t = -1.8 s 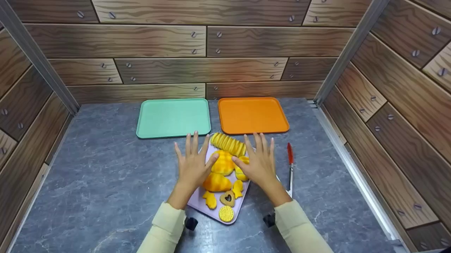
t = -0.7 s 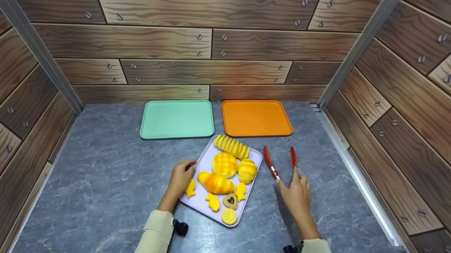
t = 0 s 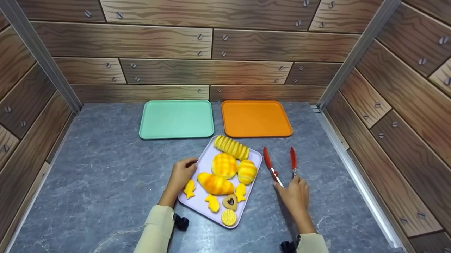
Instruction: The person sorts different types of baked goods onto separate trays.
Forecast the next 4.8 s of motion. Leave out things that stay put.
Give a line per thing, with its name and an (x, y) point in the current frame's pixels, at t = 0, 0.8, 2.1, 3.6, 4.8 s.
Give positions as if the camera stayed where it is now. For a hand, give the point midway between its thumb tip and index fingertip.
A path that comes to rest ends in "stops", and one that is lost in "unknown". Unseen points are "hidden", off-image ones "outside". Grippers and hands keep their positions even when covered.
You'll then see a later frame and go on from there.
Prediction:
red-tipped metal tongs: (284, 173) (282, 173) (263, 157) (266, 153) (294, 139)
long ridged bread loaf: (231, 147) (231, 147) (231, 147) (239, 139) (279, 118)
right hand: (289, 183) (291, 180) (272, 160) (276, 158) (300, 149)

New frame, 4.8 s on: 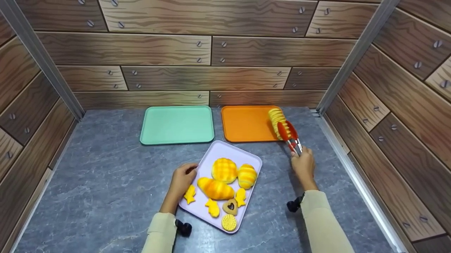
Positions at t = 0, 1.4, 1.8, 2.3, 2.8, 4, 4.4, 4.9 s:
red-tipped metal tongs: (293, 143) (293, 143) (291, 147) (278, 161) (262, 174) (252, 171) (255, 165) (268, 147)
round crosshatched bun: (224, 170) (224, 170) (224, 170) (224, 170) (224, 170) (223, 167) (227, 156) (246, 135)
right hand: (300, 153) (300, 153) (299, 158) (287, 169) (272, 176) (262, 174) (266, 168) (279, 155)

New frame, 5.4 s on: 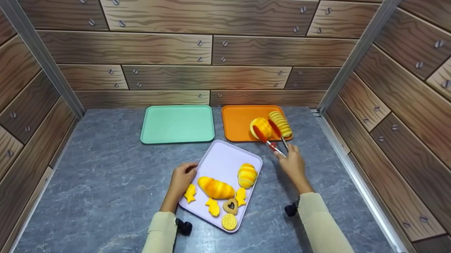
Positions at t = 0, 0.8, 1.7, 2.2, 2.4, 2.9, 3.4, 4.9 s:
red-tipped metal tongs: (277, 144) (277, 144) (277, 158) (275, 174) (274, 182) (271, 188) (270, 188) (268, 151)
small striped bread roll: (247, 176) (247, 176) (247, 176) (247, 176) (247, 176) (247, 174) (248, 174) (249, 136)
right hand: (286, 151) (286, 151) (286, 166) (286, 182) (286, 188) (284, 194) (284, 194) (277, 160)

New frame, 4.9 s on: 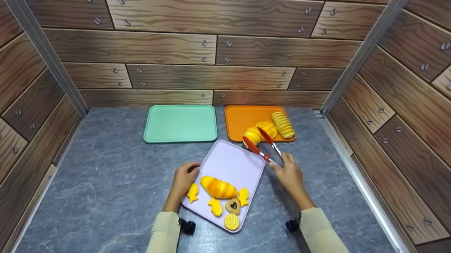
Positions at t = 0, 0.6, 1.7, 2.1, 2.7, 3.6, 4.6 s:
red-tipped metal tongs: (271, 151) (270, 136) (269, 129) (269, 129) (267, 143) (253, 190) (247, 197)
small striped bread roll: (252, 136) (254, 120) stops
right hand: (280, 160) (277, 143) (276, 135) (278, 135) (276, 151) (266, 193) (263, 200)

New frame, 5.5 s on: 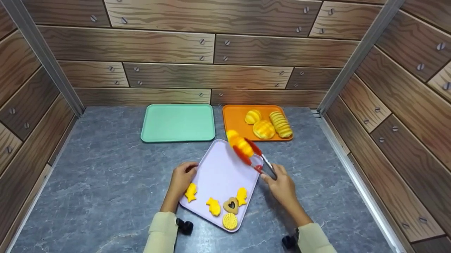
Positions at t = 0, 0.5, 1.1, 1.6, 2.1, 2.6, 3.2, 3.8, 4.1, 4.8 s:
red-tipped metal tongs: (261, 162) (260, 148) (255, 144) (254, 144) (253, 151) (251, 175) (226, 194) (219, 198) (220, 198) (229, 181)
golden croissant: (239, 143) (244, 131) (242, 128) stops
yellow fish-shaped cookie: (191, 193) (191, 193) (191, 193) (191, 193) (191, 193) (191, 193) (191, 193) (191, 191) (192, 191) (201, 171)
right hand: (271, 172) (269, 157) (265, 151) (264, 152) (265, 161) (264, 182) (242, 198) (234, 201) (235, 201) (244, 185)

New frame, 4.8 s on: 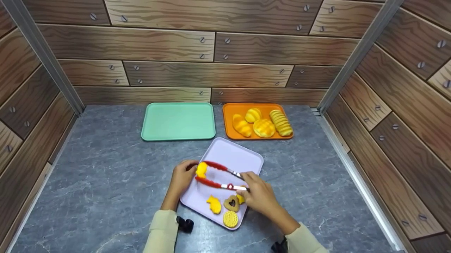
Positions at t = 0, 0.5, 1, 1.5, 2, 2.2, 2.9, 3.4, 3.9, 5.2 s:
red-tipped metal tongs: (229, 179) (233, 156) (228, 142) (224, 139) (226, 137) (229, 139) (244, 168) (247, 188) (244, 196) (242, 193)
yellow fish-shaped cookie: (202, 169) (209, 144) (208, 131) (206, 126) stops
yellow fish-shaped cookie: (214, 204) (214, 204) (214, 204) (214, 204) (214, 204) (214, 204) (214, 204) (214, 204) (214, 204) (213, 194)
right hand: (245, 183) (245, 162) (240, 147) (235, 145) (238, 144) (242, 146) (257, 172) (259, 188) (257, 195) (256, 191)

